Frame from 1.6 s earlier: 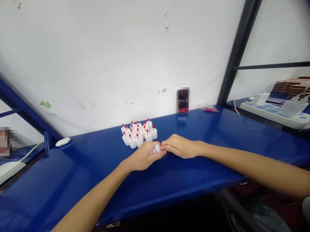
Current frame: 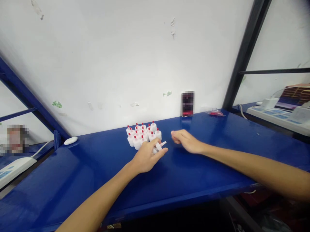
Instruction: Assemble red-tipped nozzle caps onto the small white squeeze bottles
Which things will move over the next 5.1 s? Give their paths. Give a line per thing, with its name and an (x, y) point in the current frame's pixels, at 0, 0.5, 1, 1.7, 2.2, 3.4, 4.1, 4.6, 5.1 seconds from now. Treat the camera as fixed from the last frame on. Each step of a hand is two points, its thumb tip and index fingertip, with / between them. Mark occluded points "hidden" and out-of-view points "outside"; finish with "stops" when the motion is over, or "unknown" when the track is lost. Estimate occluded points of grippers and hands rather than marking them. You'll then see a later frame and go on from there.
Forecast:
white nozzle cap: (159, 146) (167, 155) (168, 155) (167, 152) (165, 147) (175, 127) stops
white nozzle cap with red tip: hidden hidden hidden hidden (160, 159) (160, 159) (161, 158) (164, 139) (163, 147)
left hand: (168, 149)/(161, 152) (173, 160)/(170, 156) (177, 163)/(172, 155) (174, 158)/(172, 151) (171, 149)/(169, 147) unknown
right hand: (172, 130)/(178, 141) (172, 134)/(176, 136) (174, 135)/(177, 137) (174, 136)/(175, 136) (173, 149)/(173, 149) (168, 141)/(163, 140) (159, 160)/(157, 157) (168, 142)/(164, 141) (164, 147)/(168, 150)

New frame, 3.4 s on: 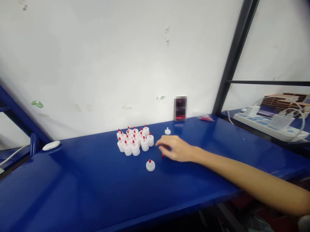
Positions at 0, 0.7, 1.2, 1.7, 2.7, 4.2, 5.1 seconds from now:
white nozzle cap with red tip: (151, 166) (153, 167) (157, 147) (156, 155) (156, 157) (157, 162) (158, 159)
right hand: (161, 147)/(156, 146) (151, 168)/(149, 164) (160, 148)/(157, 147) (156, 154)/(161, 156) (159, 156)/(160, 157) (160, 161)/(162, 160) (161, 160)/(165, 162)

